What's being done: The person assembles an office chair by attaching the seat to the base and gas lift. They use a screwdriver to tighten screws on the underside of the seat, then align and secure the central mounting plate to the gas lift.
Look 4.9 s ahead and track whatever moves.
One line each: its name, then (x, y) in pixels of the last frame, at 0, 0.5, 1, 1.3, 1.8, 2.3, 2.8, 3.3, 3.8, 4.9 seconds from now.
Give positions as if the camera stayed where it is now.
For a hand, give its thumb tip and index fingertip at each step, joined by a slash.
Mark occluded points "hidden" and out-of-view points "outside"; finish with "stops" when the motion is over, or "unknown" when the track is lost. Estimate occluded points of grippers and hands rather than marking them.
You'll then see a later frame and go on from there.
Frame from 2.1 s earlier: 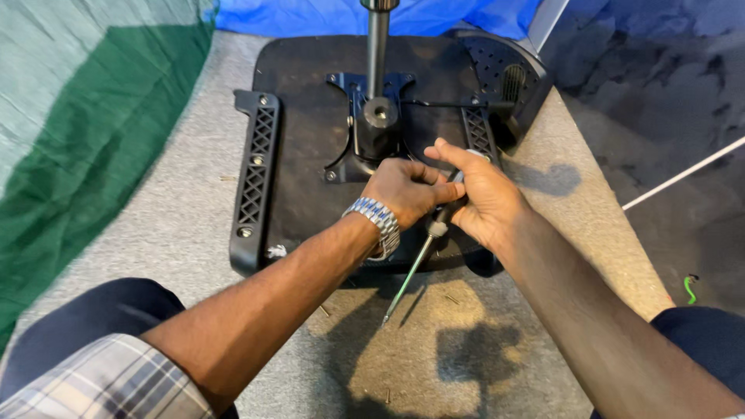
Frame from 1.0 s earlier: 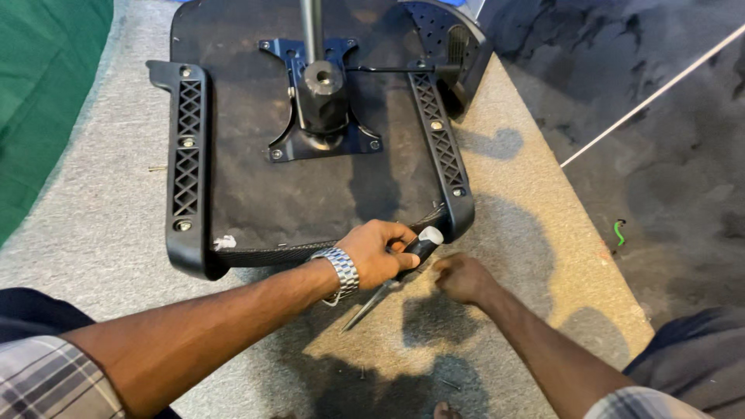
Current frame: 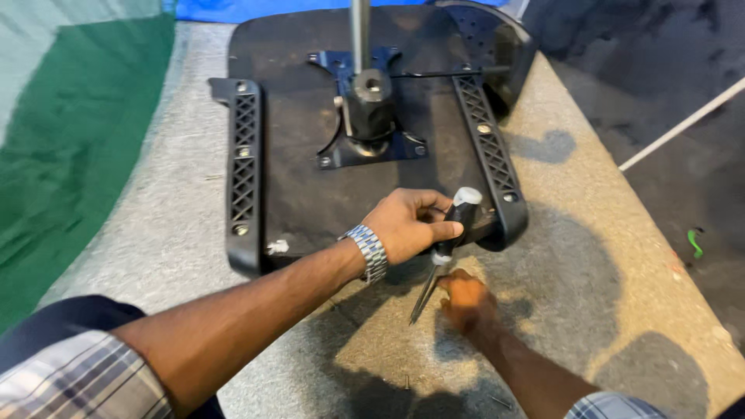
screwdriver with black and grey handle: (441, 255) (431, 248) (420, 238) (419, 242) (416, 223) (400, 199) (401, 199) (400, 200) (377, 199) (340, 154)
small metal screw: hidden hidden hidden hidden hidden hidden hidden (459, 325) (417, 252) (432, 141)
left hand: (455, 231)/(454, 217) (444, 221)/(442, 210) (435, 203)/(432, 200) (435, 211)/(433, 202) (423, 182)/(424, 180) (408, 151)/(407, 158) (407, 152)/(407, 158) (405, 151)/(407, 157) (386, 134)/(400, 143) (397, 108)/(348, 90)
right hand: (444, 301)/(439, 283) (461, 290)/(450, 280) (444, 288)/(441, 281) (441, 297)/(448, 290) (406, 360)/(406, 359) (440, 340)/(436, 341) (452, 329)/(457, 324) (466, 294)/(462, 303) (433, 255)/(423, 251) (439, 136)/(445, 135)

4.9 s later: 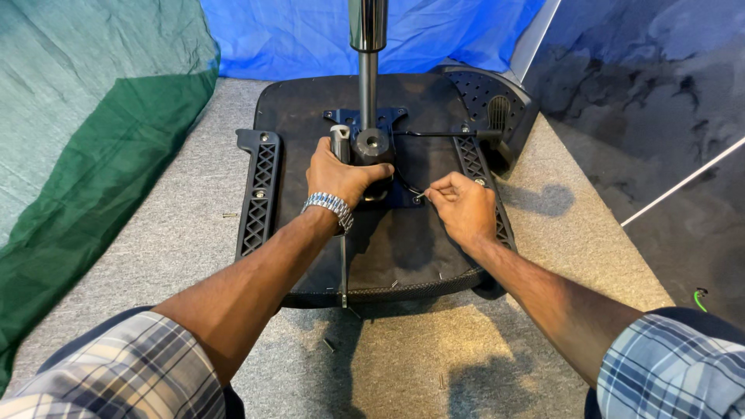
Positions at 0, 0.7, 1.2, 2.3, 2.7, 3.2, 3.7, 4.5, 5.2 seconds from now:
right hand: (428, 191)/(433, 190) (422, 198)/(422, 194) (417, 199)/(421, 194) (407, 201)/(424, 183) (407, 197)/(414, 189) (406, 195)/(415, 190) (405, 192)/(425, 199) (408, 194)/(419, 187) (408, 195)/(421, 191)

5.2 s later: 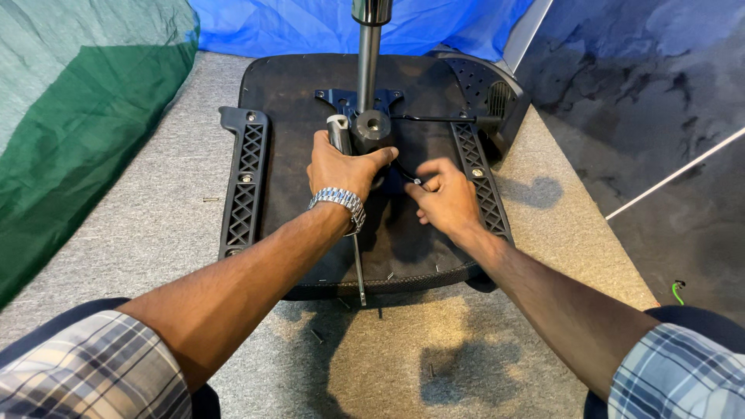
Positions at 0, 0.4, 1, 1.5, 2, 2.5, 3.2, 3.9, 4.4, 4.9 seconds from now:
screwdriver with black and grey handle: (348, 200) (370, 224) (479, 88) (482, 80) (489, 67) (493, 44) (480, 54) (474, 72) (467, 79) (466, 83)
left hand: (395, 151)/(348, 141) (376, 167)/(359, 163) (507, 54)/(487, 17) (499, 58)/(489, 20) (504, 36)/(494, 9) (510, 22)/outside (502, 25)/(491, 5) (495, 43)/(490, 11) (491, 55)/(488, 19) (489, 62)/(485, 26)
right hand: (406, 185)/(419, 181) (429, 146)/(437, 148) outside (521, 6)/outside outside outside outside outside (500, 15)/outside (498, 22)/outside

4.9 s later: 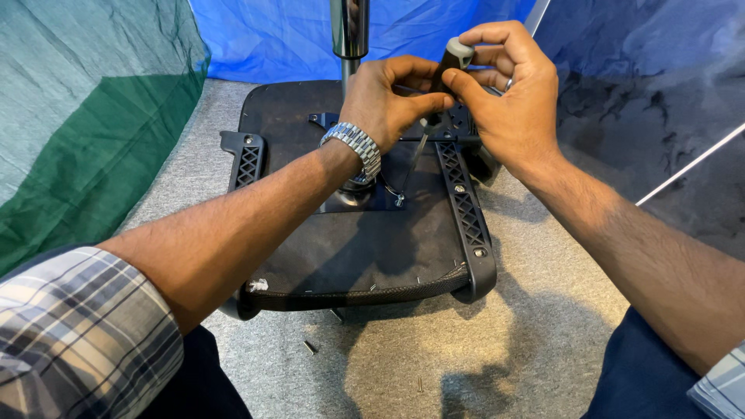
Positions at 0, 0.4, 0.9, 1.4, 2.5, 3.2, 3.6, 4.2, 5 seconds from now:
left hand: (448, 102)/(444, 73) (450, 105)/(436, 79) (447, 109)/(426, 56) (452, 108)/(429, 63) (453, 106)/(427, 73) (449, 106)/(440, 71) (448, 109)/(432, 59) (451, 100)/(434, 80) (451, 98)/(432, 63)
right hand: (451, 73)/(465, 40) (458, 72)/(466, 43) (450, 69)/(467, 51) (450, 58)/(473, 49) (445, 58)/(467, 45) (440, 67)/(461, 45) (447, 64)/(469, 52) (451, 63)/(463, 44) (446, 52)/(458, 43)

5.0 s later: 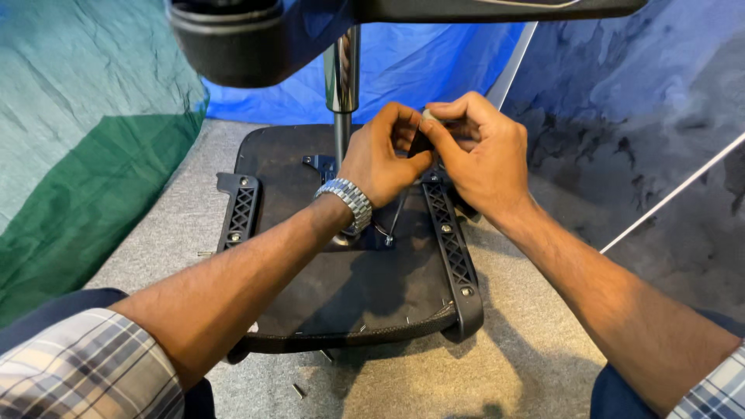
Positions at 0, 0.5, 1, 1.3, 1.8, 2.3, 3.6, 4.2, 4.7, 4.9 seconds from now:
right hand: (426, 121)/(436, 113) (430, 126)/(444, 117) (427, 128)/(444, 116) (425, 127)/(437, 111) (423, 127)/(443, 117) (426, 126)/(435, 115) (425, 125)/(438, 114) (422, 134)/(438, 123) (428, 129)/(439, 116) (417, 135)/(436, 121)

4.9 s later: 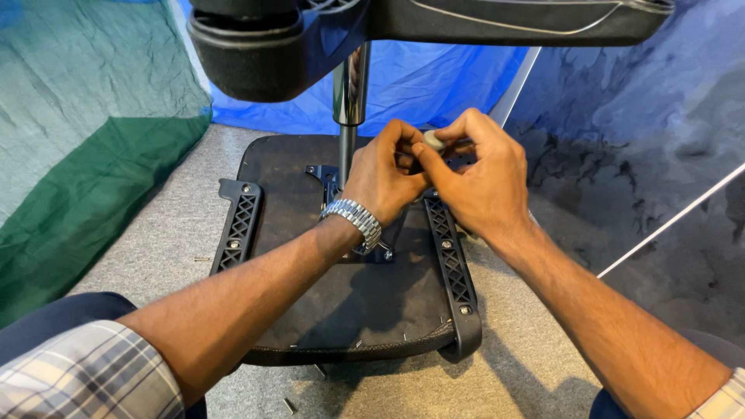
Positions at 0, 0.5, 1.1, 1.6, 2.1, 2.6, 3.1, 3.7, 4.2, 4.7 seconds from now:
left hand: (430, 168)/(418, 142) (437, 169)/(420, 142) (433, 173)/(419, 148) (435, 179)/(421, 145) (436, 176)/(418, 146) (432, 174)/(421, 146) (438, 170)/(426, 146) (441, 174)/(436, 147) (438, 178)/(424, 144) (433, 172)/(416, 138)
right hand: (423, 147)/(442, 135) (429, 144)/(443, 133) (427, 146)/(442, 138) (428, 147)/(447, 135) (429, 152)/(449, 141) (429, 154)/(445, 140) (439, 147)/(451, 139) (433, 148)/(452, 136) (430, 152)/(447, 140) (427, 146)/(442, 135)

